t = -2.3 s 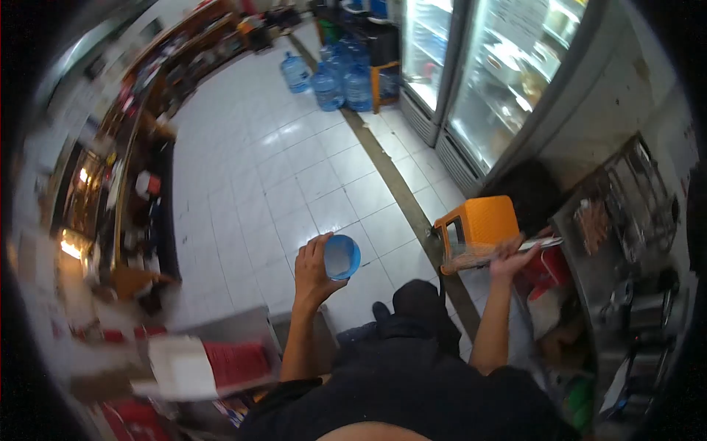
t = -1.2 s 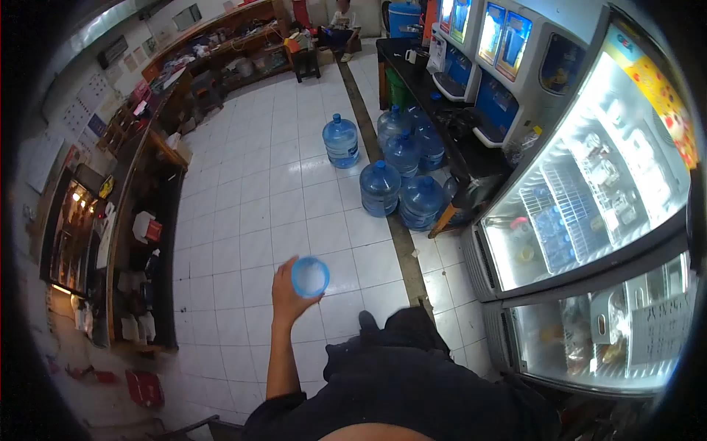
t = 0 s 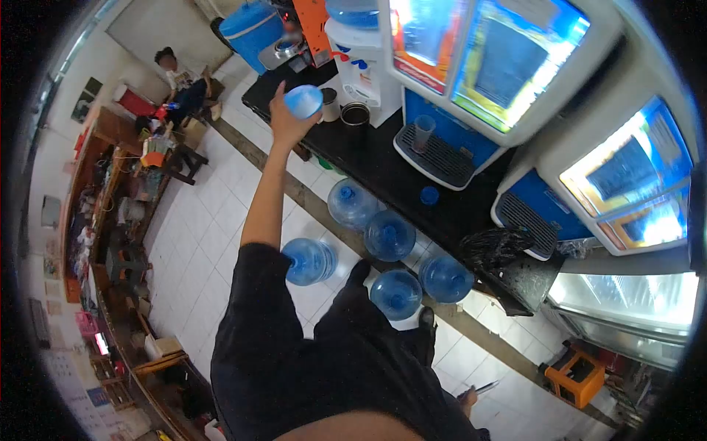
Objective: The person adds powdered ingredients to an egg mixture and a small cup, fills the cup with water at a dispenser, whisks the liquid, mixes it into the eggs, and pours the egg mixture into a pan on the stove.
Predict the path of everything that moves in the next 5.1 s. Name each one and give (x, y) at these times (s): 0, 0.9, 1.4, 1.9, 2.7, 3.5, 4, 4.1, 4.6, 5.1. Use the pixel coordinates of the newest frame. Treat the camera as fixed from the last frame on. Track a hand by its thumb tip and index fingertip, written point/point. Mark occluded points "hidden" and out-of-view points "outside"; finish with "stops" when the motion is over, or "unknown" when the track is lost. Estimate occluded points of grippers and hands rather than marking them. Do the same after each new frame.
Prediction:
small blue plastic cup: (303, 103) (344, 66) (343, 66) (343, 67) (338, 173) outside outside outside hidden hidden
metal whisk: (477, 391) hidden hidden hidden (423, 430) outside hidden hidden hidden hidden
left hand: (319, 113)/(282, 82) (352, 79)/(331, 48) (349, 79)/(332, 52) (347, 81)/(328, 48) (350, 197)/(289, 127) outside outside unknown
right hand: (474, 384)/(467, 387) (400, 337)/(397, 342) (404, 327)/(402, 334) (405, 327)/(405, 333) (423, 422)/(427, 422) outside unknown

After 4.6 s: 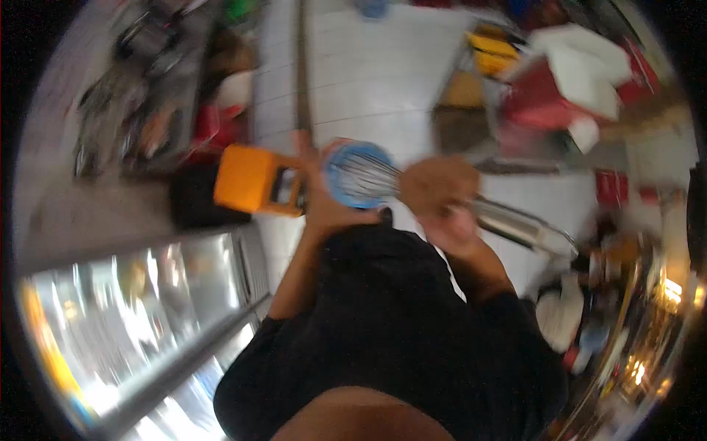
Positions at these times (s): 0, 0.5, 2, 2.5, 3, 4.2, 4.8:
small blue plastic cup: (359, 175) (396, 8) outside outside outside outside outside
metal whisk: (447, 202) outside outside outside outside outside outside
left hand: (373, 207)/(320, 141) outside outside outside outside outside outside
right hand: (446, 230)/(427, 219) outside outside outside unknown

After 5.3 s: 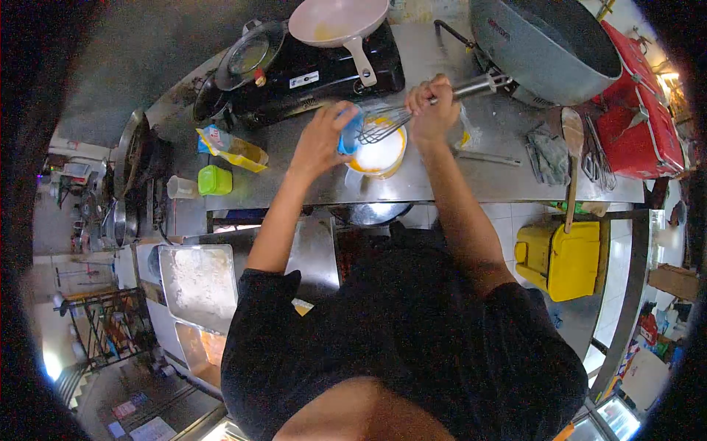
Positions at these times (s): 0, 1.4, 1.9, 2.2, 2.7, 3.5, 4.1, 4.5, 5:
small blue plastic cup: (350, 130) (243, 187) stops
metal whisk: (431, 103) (373, 122) (377, 130) (364, 141) (367, 112) (382, 113) (354, 126) (367, 112) (362, 122)
clear plastic measuring jug: (378, 149) (378, 149) (374, 141) (374, 140) (379, 136) (373, 133) (373, 140) (371, 135) (372, 132)
left hand: (351, 153)/(358, 110) (282, 194)/(271, 197) (392, 178)/(378, 163) (389, 168)/(374, 158) (396, 163)/(384, 164) (390, 160)/(380, 154) (386, 167)/(378, 164) (380, 166)/(371, 164) (381, 164)/(371, 161)
right hand: (434, 79)/(433, 92) (367, 108)/(372, 119) (387, 96)/(391, 113) (363, 117)/(367, 132) (365, 78)/(370, 95) (372, 91)/(381, 94) (342, 123)/(354, 127) (364, 83)/(374, 94) (350, 94)/(364, 104)

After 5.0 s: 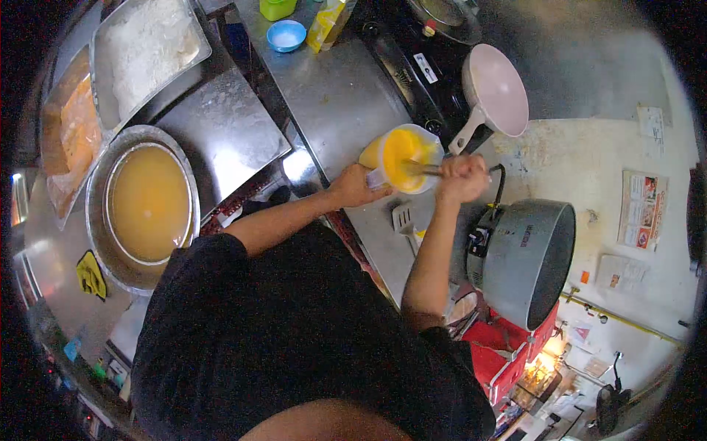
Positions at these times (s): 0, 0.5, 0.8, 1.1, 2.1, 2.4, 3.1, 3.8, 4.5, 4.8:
metal whisk: (436, 170) (445, 173) (426, 161) (398, 184) (390, 177) (388, 177) (391, 177) (435, 163) (447, 171) (440, 159)
clear plastic measuring jug: (403, 160) (401, 158) (398, 156) (404, 156) (411, 157) (411, 157) (410, 158) (407, 157) (403, 154) (402, 146)
pink frying pan: (495, 90) (495, 90) (495, 90) (495, 90) (507, 110) (507, 109) (503, 101) stops
left hand: (390, 192)/(383, 175) (388, 191)/(376, 176) (389, 191)/(385, 172) (388, 187)/(379, 178) (382, 186)/(366, 185) (384, 188)/(369, 185) (384, 188)/(372, 184) (387, 193)/(374, 188) (387, 180)/(392, 166) (384, 176)/(384, 167)
right hand: (463, 154)/(456, 169) (490, 167)/(478, 179) (427, 156)/(428, 161) (455, 179)/(468, 161) (473, 125)/(467, 126) (465, 119)/(462, 122) (499, 130)/(502, 127) (473, 145)/(465, 157) (508, 174)/(490, 178) (499, 165)/(480, 169)

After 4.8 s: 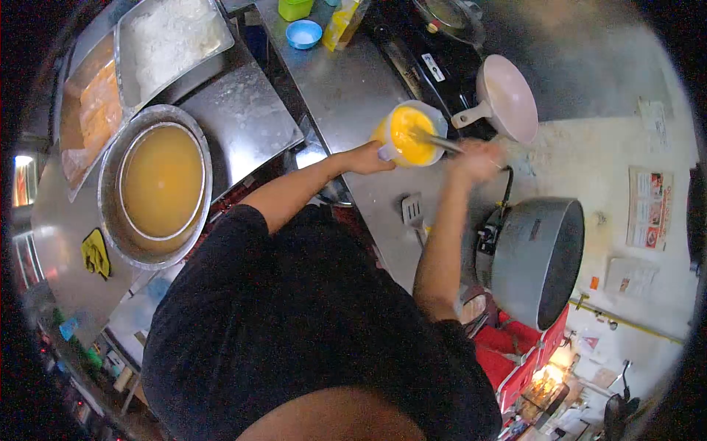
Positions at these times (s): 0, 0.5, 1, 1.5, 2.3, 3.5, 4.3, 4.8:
metal whisk: (447, 144) (431, 130) (450, 131) (427, 135) (425, 129) (431, 161) (412, 190) (467, 228)
clear plastic measuring jug: (411, 133) (405, 129) (409, 128) (407, 127) (404, 129) (430, 133) (414, 155) (427, 172)
left hand: (394, 164)/(394, 156) (395, 166)/(390, 160) (401, 166)/(399, 154) (395, 163)/(393, 154) (393, 165)/(388, 159) (381, 149)/(380, 157) (400, 210)/(404, 188) (479, 243)/(471, 235)
right hand: (504, 149)/(486, 154) (460, 104)/(444, 124) (489, 104)/(477, 117) (471, 121)/(455, 135) (457, 108)/(446, 124) (427, 150)/(429, 162) (398, 191)/(405, 183) (435, 208)/(432, 205)

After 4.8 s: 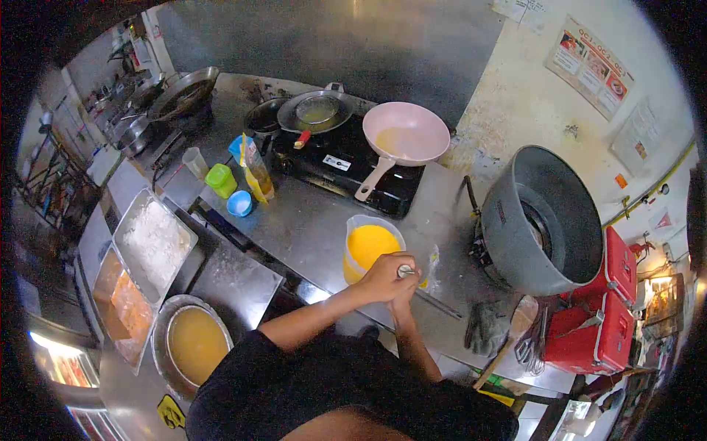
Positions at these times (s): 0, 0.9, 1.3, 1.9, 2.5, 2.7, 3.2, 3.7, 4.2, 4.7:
metal whisk: (400, 271) (399, 69) (374, 72) (360, 73) (355, 82) (347, 84) (341, 90) (356, 98) (365, 102) (378, 103)
clear plastic measuring jug: (372, 247) (442, 152) (433, 148) (429, 131) (452, 81) (450, 47) (427, 18) (406, 87) (423, 90) (435, 97)
left hand: (419, 275)/(410, 274) (396, 29)/(395, 41) (362, 39)/(363, 48) (339, 44)/(341, 51) (330, 59)/(332, 66) (323, 64)/(324, 72) (313, 72)/(316, 76) (319, 93)/(325, 96) (332, 95)/(337, 99) (342, 91)/(343, 97)
right hand: (398, 268)/(397, 267) (455, 131)/(471, 140) (440, 130)/(460, 139) (420, 126)/(448, 128) (433, 112)/(442, 104) (437, 86)/(444, 77) (432, 57)/(429, 50) (403, 117)/(407, 118) (416, 123)/(421, 126) (421, 127)/(425, 131)

